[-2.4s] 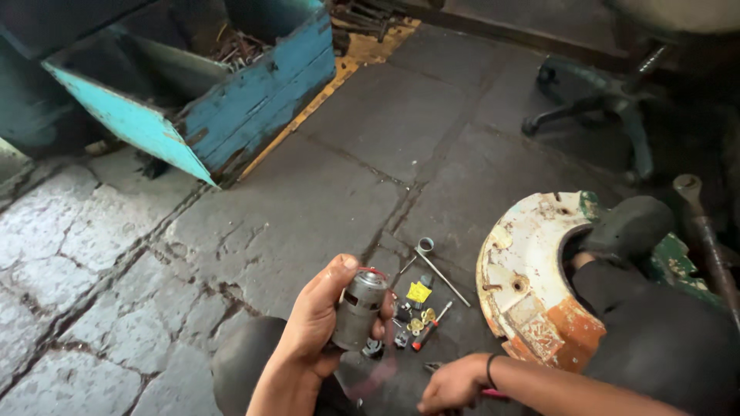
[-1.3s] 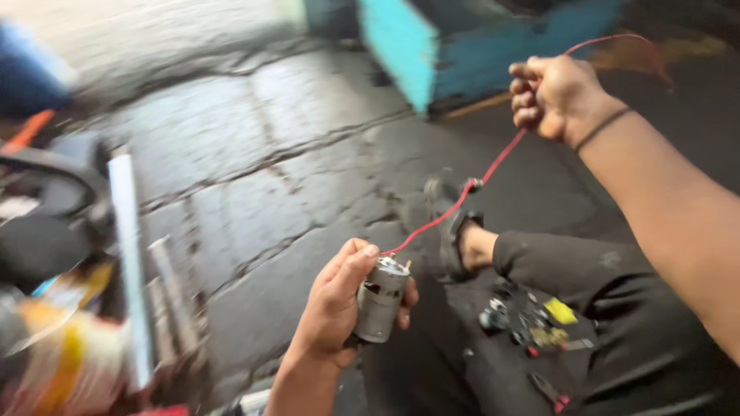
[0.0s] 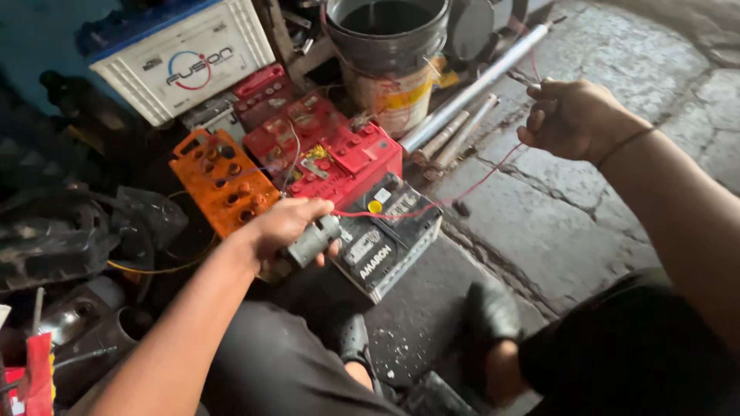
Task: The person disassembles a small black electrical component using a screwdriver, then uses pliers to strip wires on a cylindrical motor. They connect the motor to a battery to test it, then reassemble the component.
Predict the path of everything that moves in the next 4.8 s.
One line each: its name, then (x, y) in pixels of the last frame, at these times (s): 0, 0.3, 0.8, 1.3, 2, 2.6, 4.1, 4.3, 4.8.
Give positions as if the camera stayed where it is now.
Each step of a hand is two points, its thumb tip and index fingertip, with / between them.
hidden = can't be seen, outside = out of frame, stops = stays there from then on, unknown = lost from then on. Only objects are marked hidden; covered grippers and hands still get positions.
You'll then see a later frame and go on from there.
silver cylindrical motor: (312, 239) (319, 246) (321, 254) (331, 255) stops
thin red wire: (468, 192) (419, 191) (412, 228) (413, 237) (412, 230) (412, 230) (415, 219) stops
left hand: (328, 205)/(334, 230) (334, 222)/(339, 242) (335, 232)/(335, 250) (342, 233)/(345, 252) (341, 233)/(344, 251) (341, 232)/(344, 251) (337, 231)/(344, 249) (334, 231)/(344, 251) (339, 234)/(347, 254)
right hand: (540, 90)/(539, 95) (486, 102)/(483, 108) (435, 153)/(441, 163) (436, 168)/(433, 161) (417, 166)/(419, 165) (423, 157)/(427, 160) (434, 177)/(438, 176) (436, 176)/(438, 179) (430, 174)/(431, 177)

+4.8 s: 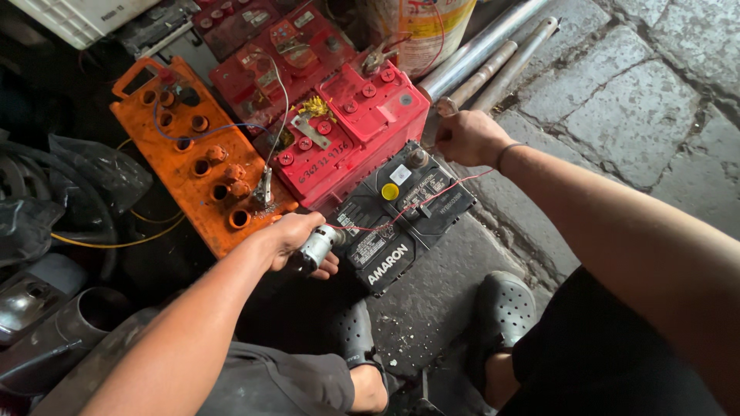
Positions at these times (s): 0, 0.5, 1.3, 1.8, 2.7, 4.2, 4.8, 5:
silver cylindrical motor: (314, 248) (314, 247) (326, 225) (359, 246) (375, 230) (396, 233) (391, 226) (387, 229)
thin red wire: (419, 205) (418, 203) (416, 215) (401, 180) (431, 236) (431, 237) (424, 234) (423, 231)
left hand: (322, 222)/(333, 243) (322, 222)/(334, 242) (337, 193)/(345, 210) (347, 185)/(384, 188) (345, 176)/(399, 160) (380, 220)/(398, 159) (377, 210)/(395, 166) (375, 211)/(392, 169)
right hand: (441, 144)/(442, 146) (443, 147)/(443, 146) (424, 106)/(423, 95) (428, 196)/(402, 157) (442, 192)/(441, 199) (453, 180)/(455, 184) (451, 180)/(448, 184) (444, 182)/(443, 189)

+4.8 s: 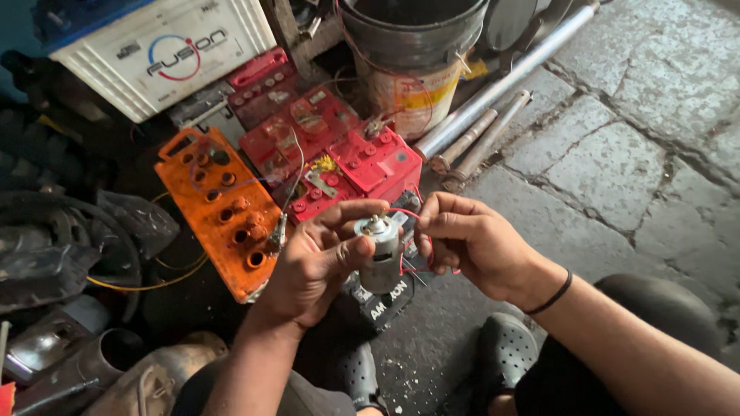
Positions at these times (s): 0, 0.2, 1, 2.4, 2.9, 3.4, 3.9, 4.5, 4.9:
silver cylindrical motor: (378, 254) (375, 257) (286, 234) hidden hidden hidden (333, 216) (308, 207) (308, 210)
thin red wire: (407, 263) (406, 261) (347, 238) (380, 240) hidden hidden hidden (375, 207) (363, 211)
left hand: (365, 239)/(381, 209) (364, 240)/(379, 211) (306, 246)/(292, 214) (332, 284)/(328, 263) (331, 272)/(334, 255) unknown
right hand: (428, 221)/(426, 224) (423, 223)/(422, 229) (445, 136)/(426, 126) (420, 182)/(422, 183) (433, 186)/(435, 184) (415, 195)/(423, 194) (427, 173)/(431, 175) (423, 152)/(421, 148) (420, 155)/(421, 152)

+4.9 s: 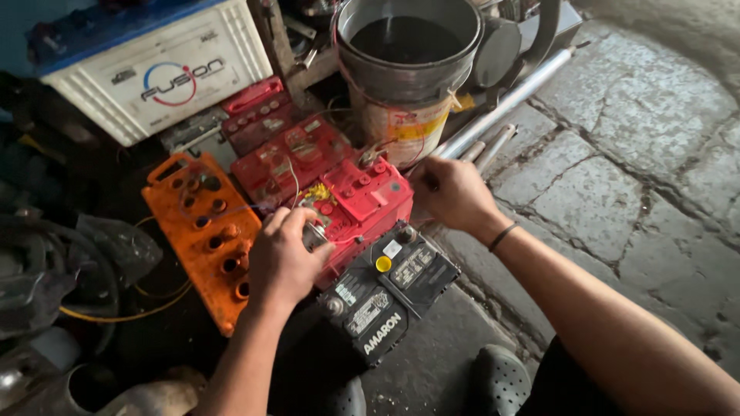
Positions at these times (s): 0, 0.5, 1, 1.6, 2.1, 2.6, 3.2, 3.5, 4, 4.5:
silver cylindrical motor: (311, 237) (344, 241) (358, 240) (359, 244) (363, 240) (365, 230) (362, 244) stops
thin red wire: (364, 238) (390, 264) (409, 293) (420, 286) hidden hidden (431, 286) stops
left hand: (333, 244)/(314, 218) (369, 248)/(348, 213) (382, 252)/(365, 221) (382, 256)/(361, 228) (368, 246)/(357, 234) (373, 239)/(359, 228) (388, 258)/(365, 218) stops
right hand: (419, 185)/(420, 182) (389, 208)/(389, 207) (375, 226)/(373, 220) (376, 224)/(375, 222) unknown

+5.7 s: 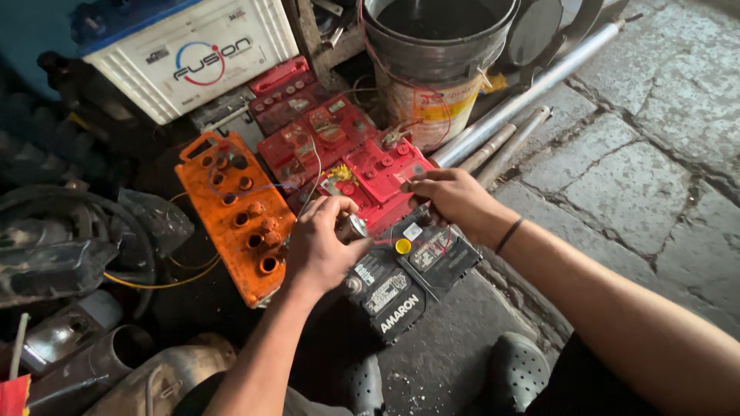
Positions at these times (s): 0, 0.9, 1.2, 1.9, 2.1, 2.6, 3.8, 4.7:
silver cylindrical motor: (350, 230) (354, 278) hidden hidden hidden hidden (374, 228) (385, 248)
thin red wire: (399, 237) (411, 234) (413, 234) (413, 238) (415, 235) hidden (398, 202) (441, 220)
left hand: (369, 238)/(352, 212) (350, 286)/(346, 263) (341, 274)/(345, 262) (339, 269)/(343, 261) (341, 267)/(344, 258) (354, 241)/(350, 233) (359, 195)/(375, 184) (395, 228)/(399, 205)
right hand: (415, 188)/(405, 192) (436, 216)/(432, 215) (448, 205)/(446, 207) (449, 213)/(443, 213) (447, 201)/(448, 204) (434, 189)/(429, 181) (400, 217)/(394, 206) (428, 184)/(419, 175)

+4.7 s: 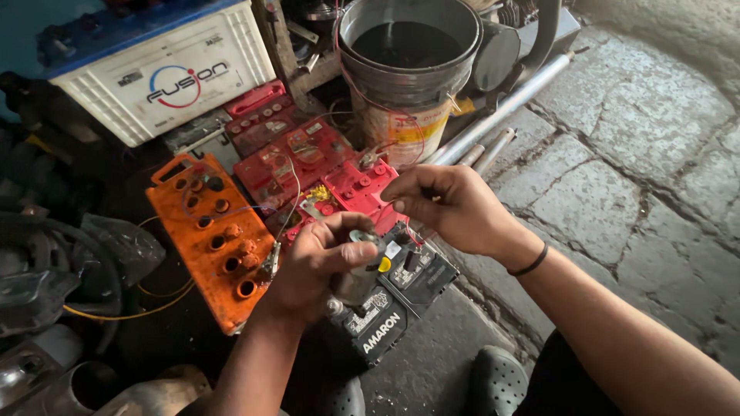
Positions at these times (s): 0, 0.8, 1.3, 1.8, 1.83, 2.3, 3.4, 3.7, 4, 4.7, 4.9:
silver cylindrical motor: (358, 269) (357, 250) (357, 250) (356, 248) (357, 248) (349, 242) (343, 248) (338, 244) (343, 251) (332, 249) (336, 253)
thin red wire: (410, 240) (403, 240) (404, 247) (404, 250) (404, 250) (403, 254) (424, 274) (422, 267) (380, 238) (426, 284) (430, 288)
left hand: (367, 250)/(371, 228) (355, 229)/(360, 208) (358, 232)/(359, 209) (355, 228)/(356, 207) (355, 228)/(356, 207) (337, 211)/(343, 201) (382, 244)/(379, 233) (369, 232)/(368, 234) (373, 240)/(371, 238) (361, 232)/(356, 228) (360, 240)/(356, 232)
right hand: (398, 206)/(388, 198) (402, 199)/(394, 192) (398, 209)/(393, 205) (397, 206)/(394, 205) (397, 206)/(394, 205) (393, 212)/(390, 213) (391, 251)/(385, 243) (391, 245)/(385, 235) (391, 231)/(390, 224) (387, 242)/(384, 238) (383, 237)/(384, 233)

